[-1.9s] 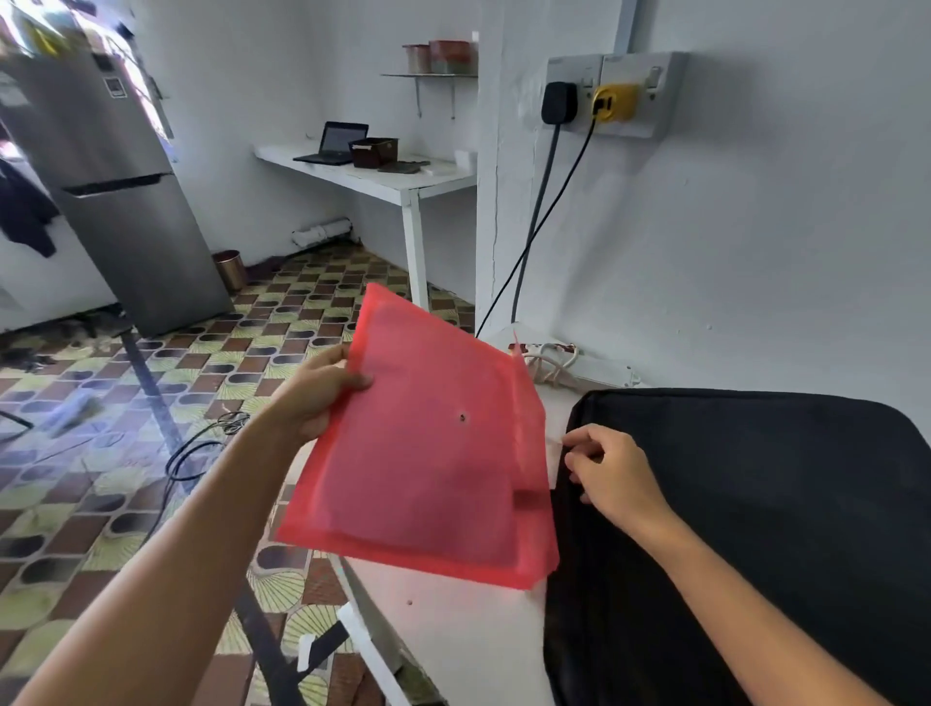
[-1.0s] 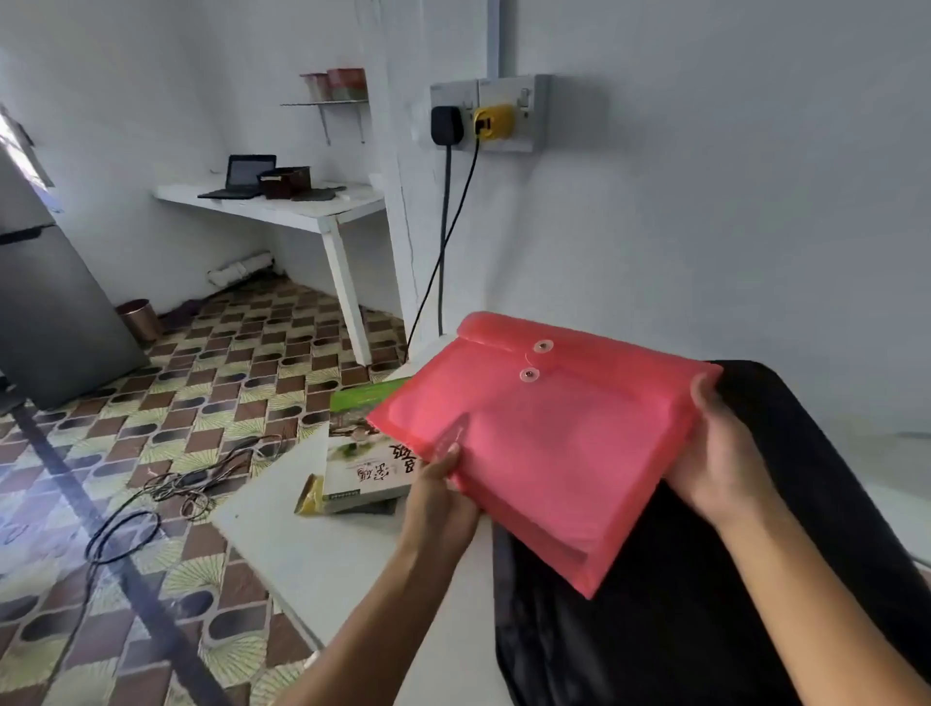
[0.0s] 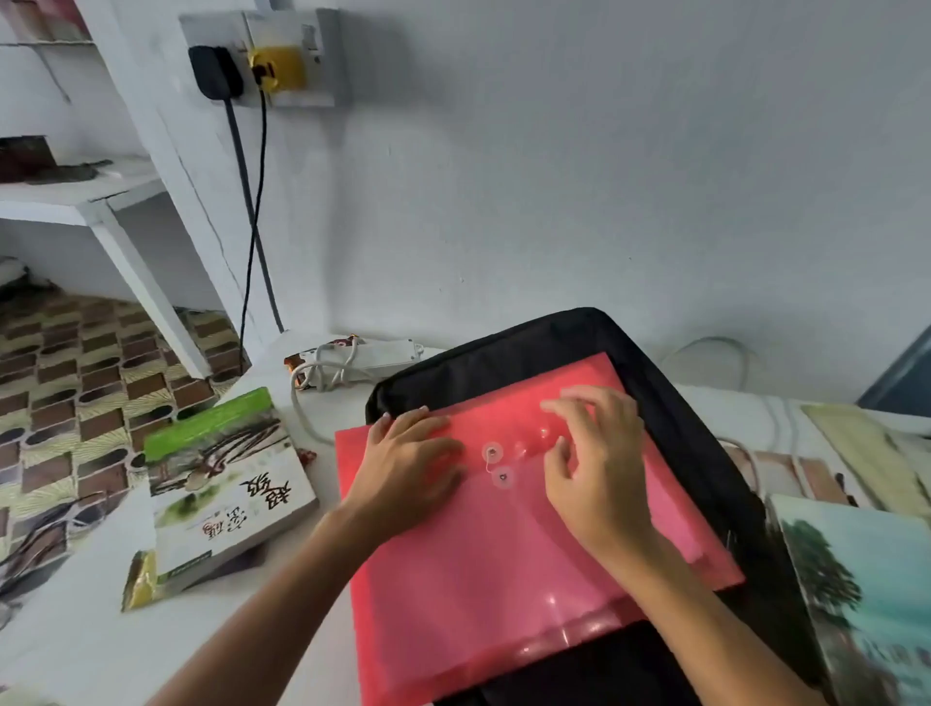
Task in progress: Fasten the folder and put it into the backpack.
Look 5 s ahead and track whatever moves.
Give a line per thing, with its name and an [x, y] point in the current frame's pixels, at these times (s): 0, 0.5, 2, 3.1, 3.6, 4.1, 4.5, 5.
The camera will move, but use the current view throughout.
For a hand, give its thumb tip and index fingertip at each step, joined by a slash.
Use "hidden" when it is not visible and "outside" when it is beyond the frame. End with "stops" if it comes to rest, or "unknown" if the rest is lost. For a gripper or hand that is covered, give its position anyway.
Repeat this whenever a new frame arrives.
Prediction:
red plastic folder: [524, 531] [507, 535] [508, 538] [505, 545] [506, 548] [508, 560] [512, 563] [514, 566]
left hand: [467, 474]/[462, 455] [470, 459]/[459, 462] [467, 458]/[478, 438] [485, 472]/[483, 432] [488, 470]/[483, 431] [501, 477]/[479, 435] [493, 457]/[479, 435] [492, 458]/[479, 437]
right hand: [570, 445]/[550, 406] [510, 479]/[497, 467] [617, 447]/[601, 430] [532, 494]/[517, 486] [516, 482]/[499, 477] [504, 552]/[503, 559] [511, 510]/[510, 531] [482, 506]/[474, 511]

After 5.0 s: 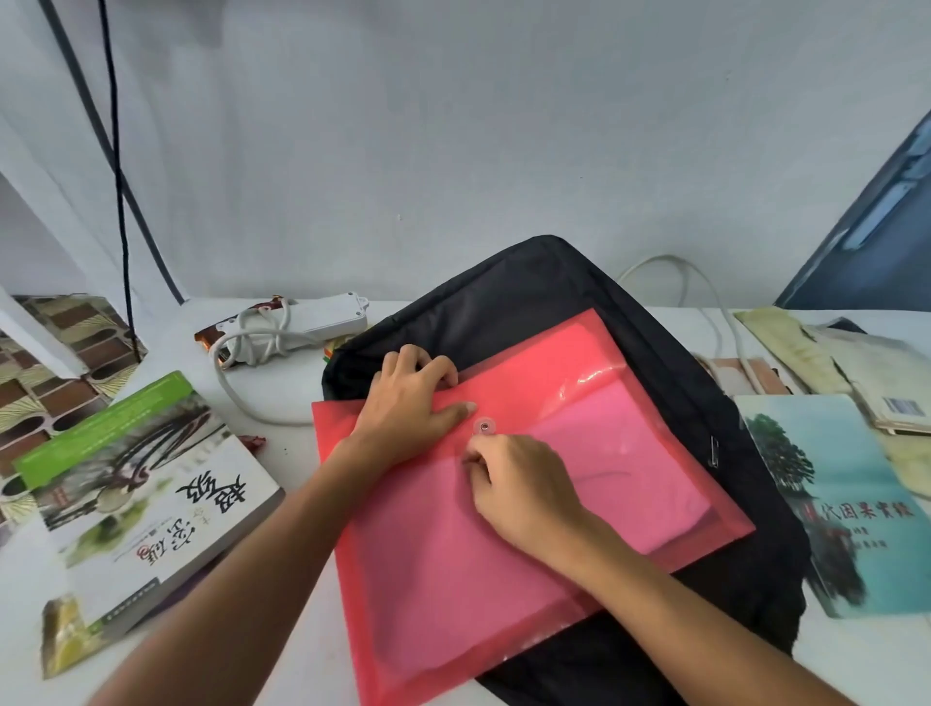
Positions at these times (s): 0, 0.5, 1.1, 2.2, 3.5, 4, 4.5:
left hand: [474, 405]/[450, 387] [464, 398]/[448, 379] [476, 410]/[451, 373] [477, 417]/[453, 377] [439, 402]/[454, 381] [430, 399]/[448, 393] [461, 429]/[451, 409]
right hand: [475, 457]/[465, 464] [527, 359]/[518, 369] [563, 439]/[507, 424] [511, 492]/[508, 507] [484, 426]/[485, 426] [459, 438]/[461, 436] [461, 432]/[461, 421]

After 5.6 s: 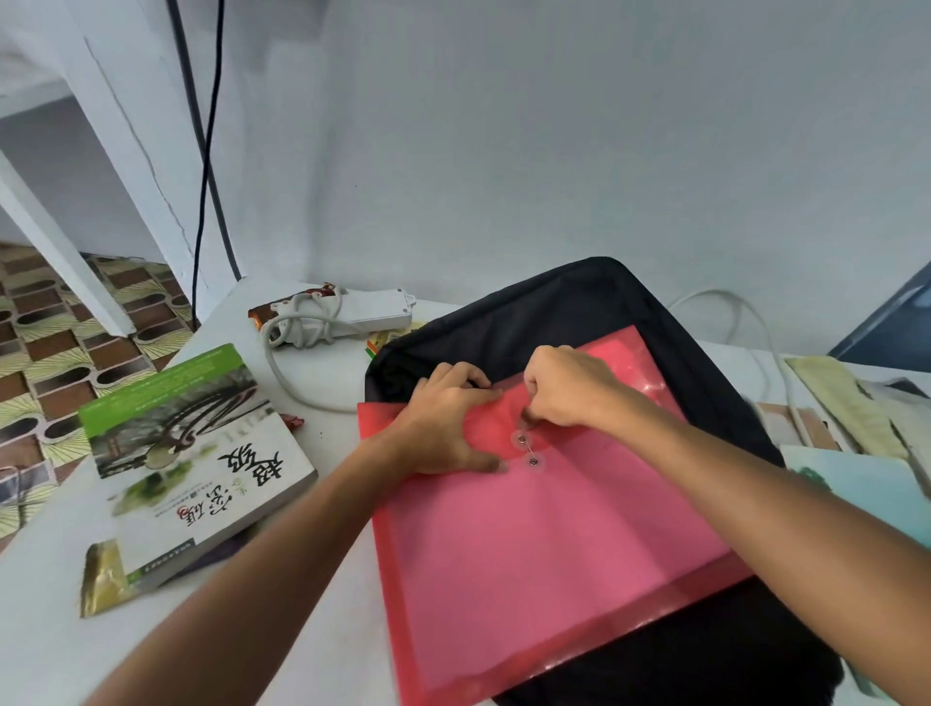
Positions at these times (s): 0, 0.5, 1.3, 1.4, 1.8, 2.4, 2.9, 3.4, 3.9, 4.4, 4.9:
red plastic folder: [556, 512] [561, 515] [582, 549] [586, 563] [573, 567] [538, 472] [551, 461] [568, 483] [587, 472] [564, 469] [531, 455]
left hand: [509, 466]/[501, 391] [495, 409]/[483, 395] [521, 405]/[567, 395] [525, 416]/[571, 401] [527, 418]/[573, 390] [484, 332]/[507, 326] [491, 352]/[505, 332] [518, 368]/[534, 351] [514, 352]/[537, 332] [507, 354]/[533, 330] [484, 339]/[505, 321]
right hand: [523, 417]/[544, 402] [507, 416]/[535, 404] [517, 412]/[568, 390] [521, 427]/[573, 400] [537, 435]/[591, 411] [583, 366]/[547, 360] [587, 438]/[576, 440] [527, 375]/[553, 370] [520, 343]/[566, 332] [552, 340]/[565, 346] [580, 365]/[578, 388]

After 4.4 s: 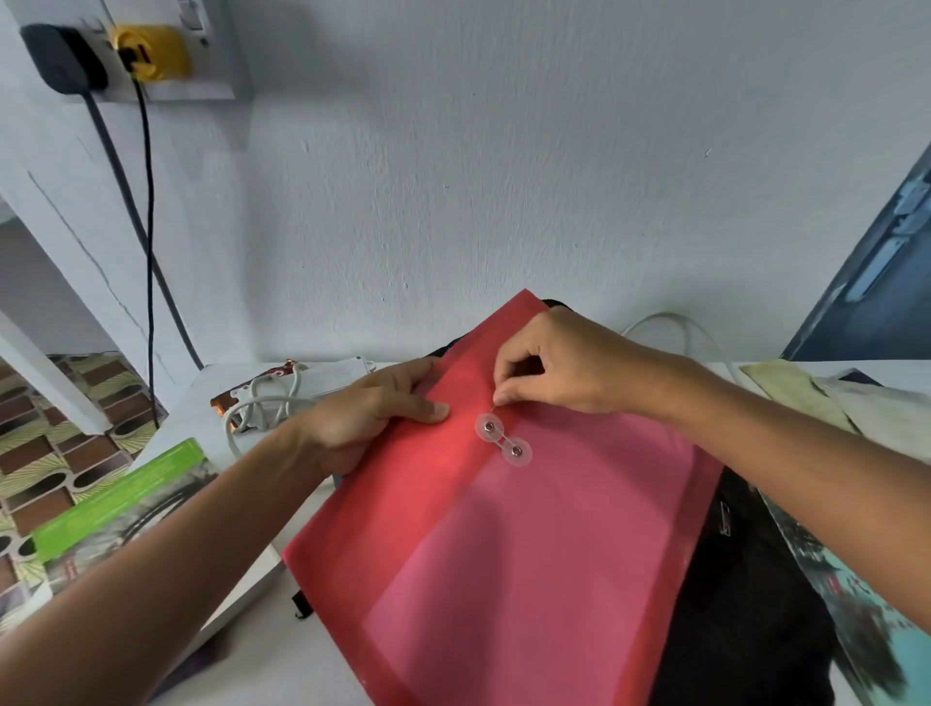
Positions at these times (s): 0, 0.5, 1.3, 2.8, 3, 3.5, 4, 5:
red plastic folder: [521, 524] [489, 514] [528, 535] [521, 541] [516, 531] [504, 495] [673, 466] [855, 693]
black backpack: [596, 542] [596, 542] [596, 542] [596, 542] [596, 542] [596, 542] [596, 542] [545, 569]
left hand: [449, 417]/[476, 387] [427, 404]/[450, 381] [466, 432]/[490, 400] [457, 432]/[486, 400] [458, 426]/[480, 401] [460, 381]/[492, 355] [657, 492]/[661, 484] [620, 523]/[652, 536]
right hand: [490, 397]/[503, 400] [521, 417]/[523, 439] [495, 413]/[505, 416] [552, 394]/[559, 396] [562, 358]/[551, 315] [626, 451]/[589, 422] [818, 532]/[821, 495] outside

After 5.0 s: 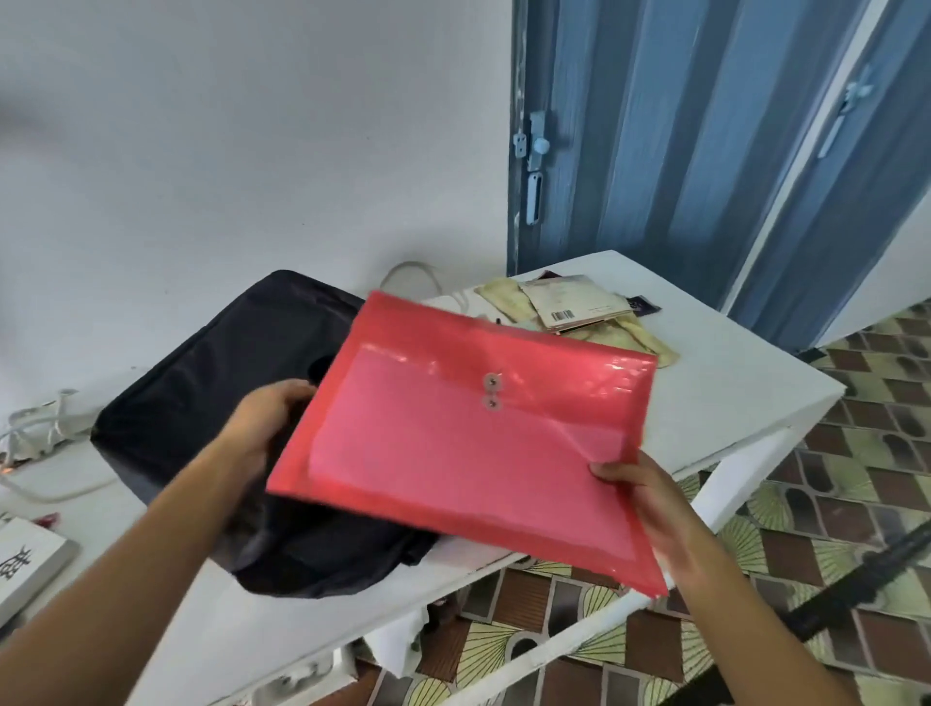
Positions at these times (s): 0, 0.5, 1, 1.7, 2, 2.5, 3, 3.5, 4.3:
red plastic folder: [477, 441] [500, 459] [527, 415] [412, 421] [376, 429] [368, 440] [389, 469] [404, 445] [401, 464]
black backpack: [262, 437] [286, 401] [279, 400] [262, 406] [263, 410] [250, 418] [280, 416] [292, 419] [293, 429]
left hand: [317, 393]/[332, 392] [247, 279]/[259, 279] [261, 278]/[277, 280] [308, 292]/[327, 294] [340, 300]/[361, 300] [352, 317]/[370, 320] [372, 377]/[388, 378] [358, 417]/[365, 420] [372, 423]/[376, 424]
right hand: [583, 480]/[571, 447] [606, 451]/[592, 421] [624, 370]/[619, 360] [510, 416]/[488, 395] [427, 428]/[410, 395] [383, 436]/[372, 417] [384, 426]/[374, 417] [393, 427]/[380, 419] [445, 371]/[445, 329]

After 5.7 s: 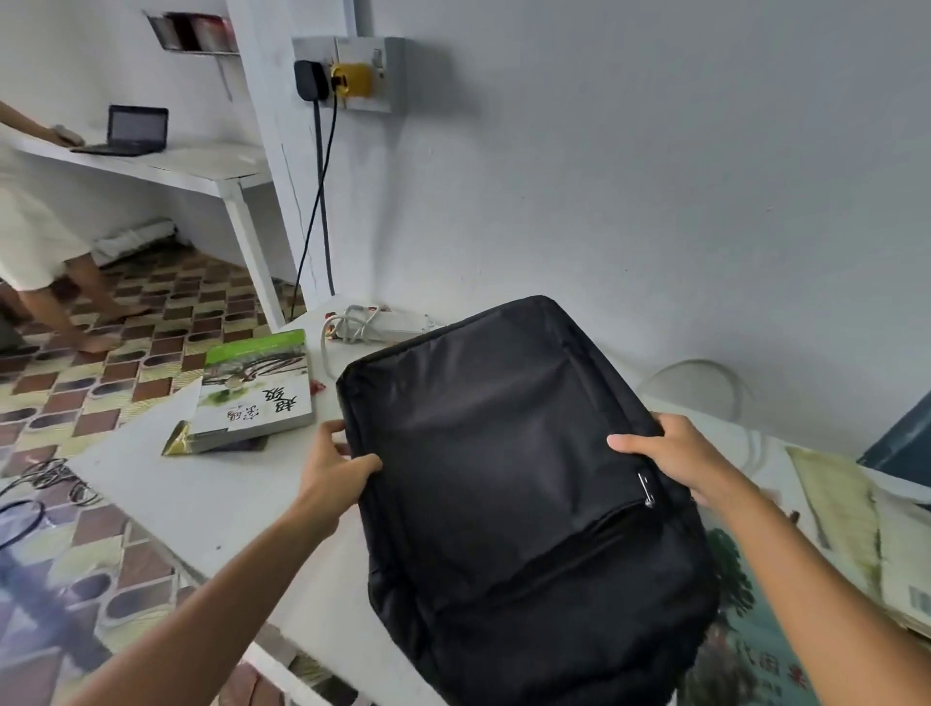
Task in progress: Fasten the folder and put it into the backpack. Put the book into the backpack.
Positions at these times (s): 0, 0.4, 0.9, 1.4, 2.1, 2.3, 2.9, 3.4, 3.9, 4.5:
black backpack: [527, 502] [540, 488] [528, 478] [528, 478] [528, 478] [528, 478] [528, 478] [524, 484] [535, 462] [513, 508]
green and white book: [253, 384] [253, 384] [250, 381] [240, 387] [266, 354] [319, 395] [329, 545] [348, 510] [501, 630] [481, 485]
left hand: [376, 463]/[356, 431] [403, 403]/[394, 372] [275, 416]/[316, 395] [283, 387]/[309, 395] [225, 290]/[253, 271] [272, 314]/[266, 301] [256, 595]/[291, 522] [266, 530]/[292, 499] [402, 608]/[439, 573] [489, 466]/[477, 440]
right hand: [609, 449]/[610, 438] [624, 455]/[632, 452] [546, 421]/[569, 363] [518, 444]/[533, 394] [511, 451]/[510, 413] [530, 514]/[515, 479] [558, 652]/[530, 583] [559, 520]/[571, 545] [571, 325]/[567, 340] [530, 381]/[542, 400]

